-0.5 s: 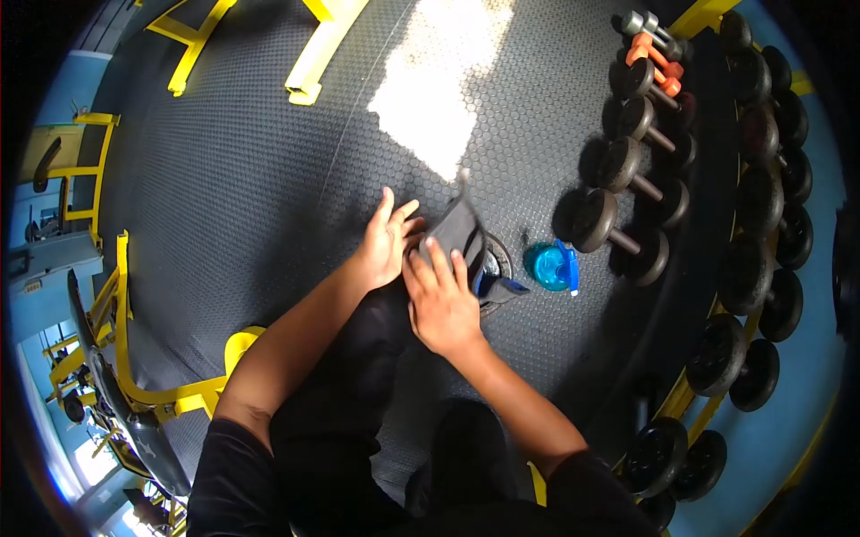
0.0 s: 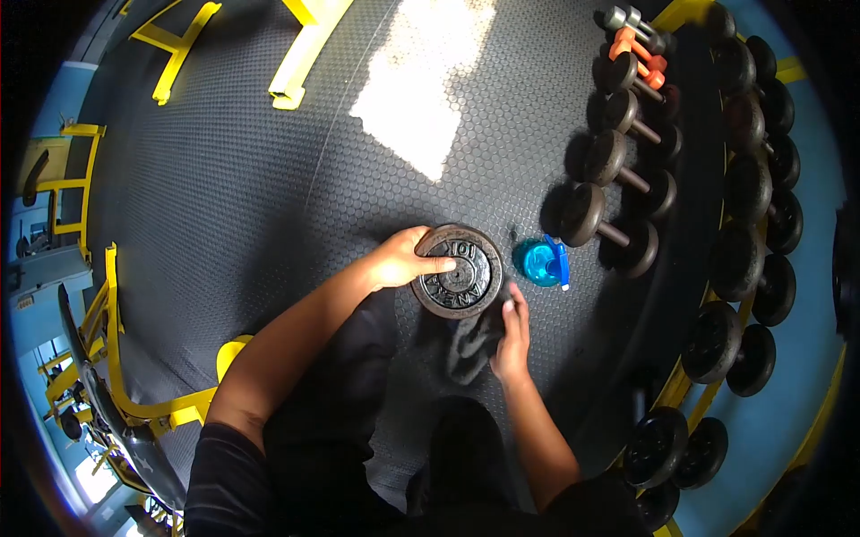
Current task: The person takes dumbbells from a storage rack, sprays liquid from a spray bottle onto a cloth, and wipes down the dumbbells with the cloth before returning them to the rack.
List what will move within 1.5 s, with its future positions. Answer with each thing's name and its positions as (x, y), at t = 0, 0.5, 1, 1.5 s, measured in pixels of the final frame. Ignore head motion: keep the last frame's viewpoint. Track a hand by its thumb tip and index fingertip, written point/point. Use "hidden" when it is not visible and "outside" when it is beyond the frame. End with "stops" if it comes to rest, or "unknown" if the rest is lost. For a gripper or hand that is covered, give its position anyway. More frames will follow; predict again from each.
dark metal dumbbell: (457, 273) (458, 322) (453, 341) (450, 328)
gray cleaning cloth: (476, 342) (484, 382) (480, 332) (437, 339)
left hand: (454, 267)/(451, 240) (451, 387)/(435, 354) (427, 387)/(434, 373) (420, 387)/(431, 362)
right hand: (504, 308)/(511, 288) (480, 382)/(489, 354) (473, 346)/(474, 338) (423, 361)/(435, 338)

